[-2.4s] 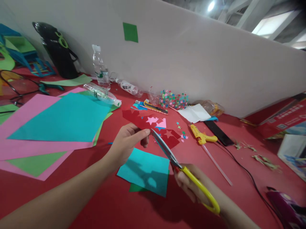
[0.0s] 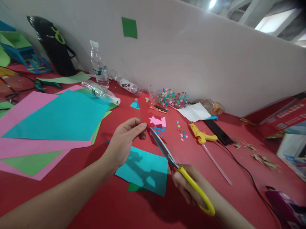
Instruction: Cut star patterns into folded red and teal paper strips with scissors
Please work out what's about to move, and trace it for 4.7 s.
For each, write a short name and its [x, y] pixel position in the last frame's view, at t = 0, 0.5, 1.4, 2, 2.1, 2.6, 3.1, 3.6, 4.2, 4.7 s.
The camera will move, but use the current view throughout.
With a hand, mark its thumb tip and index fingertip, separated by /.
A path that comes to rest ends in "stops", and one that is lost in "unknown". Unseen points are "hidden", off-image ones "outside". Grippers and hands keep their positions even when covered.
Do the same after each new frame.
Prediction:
red paper strip with star cutouts: [148, 116] [148, 117] [152, 116] [153, 117] [154, 116] [156, 117] [156, 116] [153, 115] [148, 117] [150, 117]
left hand: [147, 124]/[146, 131] [151, 129]/[148, 136] [150, 130]/[148, 134] [150, 129]/[147, 134] [150, 130]/[148, 134] [150, 131]/[147, 134] [150, 131]/[147, 134] [150, 129]/[146, 133] [151, 130]/[146, 136] [152, 132]/[147, 136]

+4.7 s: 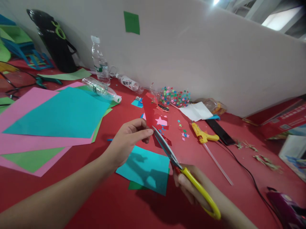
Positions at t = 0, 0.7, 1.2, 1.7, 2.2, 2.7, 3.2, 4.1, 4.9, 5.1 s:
red paper strip with star cutouts: [152, 115] [150, 116] [150, 116] [153, 114] [159, 111] [168, 125] [169, 132] [169, 135] [167, 136] [167, 136]
left hand: [153, 130]/[148, 135] [153, 130]/[150, 136] [154, 130]/[150, 135] [152, 130]/[149, 134] [154, 128]/[151, 130] [149, 124]/[149, 126] [152, 127]/[152, 131] stops
right hand: [175, 174]/[179, 185] [172, 173]/[177, 191] [173, 173]/[177, 190] [172, 172]/[178, 186] [170, 175]/[174, 187] [174, 175]/[176, 185] [177, 176]/[180, 188] stops

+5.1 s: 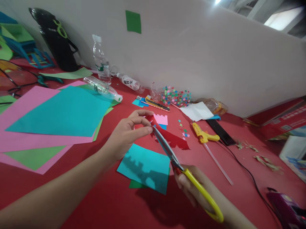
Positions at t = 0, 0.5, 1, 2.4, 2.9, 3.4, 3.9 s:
red paper strip with star cutouts: [168, 135] [167, 136] [167, 134] [168, 126] [169, 126] [168, 126] [163, 122]

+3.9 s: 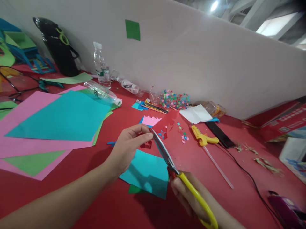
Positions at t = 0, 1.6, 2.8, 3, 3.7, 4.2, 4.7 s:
yellow-handled scissors: [179, 174] [201, 143] [196, 138] [201, 136] [209, 144] [190, 147] [195, 152]
red paper strip with star cutouts: [162, 126] [174, 149] [165, 164] [158, 168] [179, 141] [170, 153] [164, 147]
left hand: [153, 134]/[151, 138] [162, 148]/[159, 152] [179, 152]/[173, 151] [175, 158]/[170, 156] [179, 152]/[183, 142] [176, 154]/[171, 149] [170, 145]/[163, 149]
right hand: [172, 177]/[176, 194] [189, 148]/[197, 161] [182, 138]/[177, 134] [187, 135]/[181, 136] [196, 141]/[189, 148] [180, 150]/[180, 156] [184, 158]/[182, 163]

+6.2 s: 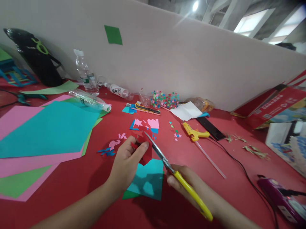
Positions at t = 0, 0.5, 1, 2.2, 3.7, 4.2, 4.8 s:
left hand: [148, 142]/[145, 149] [149, 143]/[146, 149] [147, 143]/[145, 148] [145, 136]/[143, 138] [146, 140]/[142, 139] stops
right hand: [166, 179]/[167, 186] [167, 179]/[172, 187] [166, 179]/[170, 188] [166, 174]/[176, 181] [162, 177]/[169, 188] [161, 177]/[168, 190] unknown

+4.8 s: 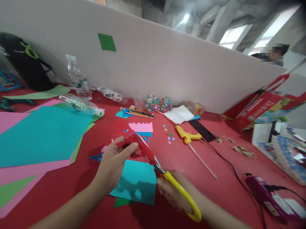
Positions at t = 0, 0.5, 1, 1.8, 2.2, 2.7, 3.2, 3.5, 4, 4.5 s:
red paper strip with star cutouts: [139, 144] [135, 145] [136, 142] [139, 125] [139, 128] stops
left hand: [139, 144]/[136, 144] [139, 143]/[135, 141] [142, 145]/[138, 144] [135, 138]/[131, 142] [135, 140]/[130, 143] [135, 140]/[130, 145] [135, 141]/[130, 147] [135, 142]/[130, 147] [134, 141]/[130, 146] [133, 137]/[130, 141]

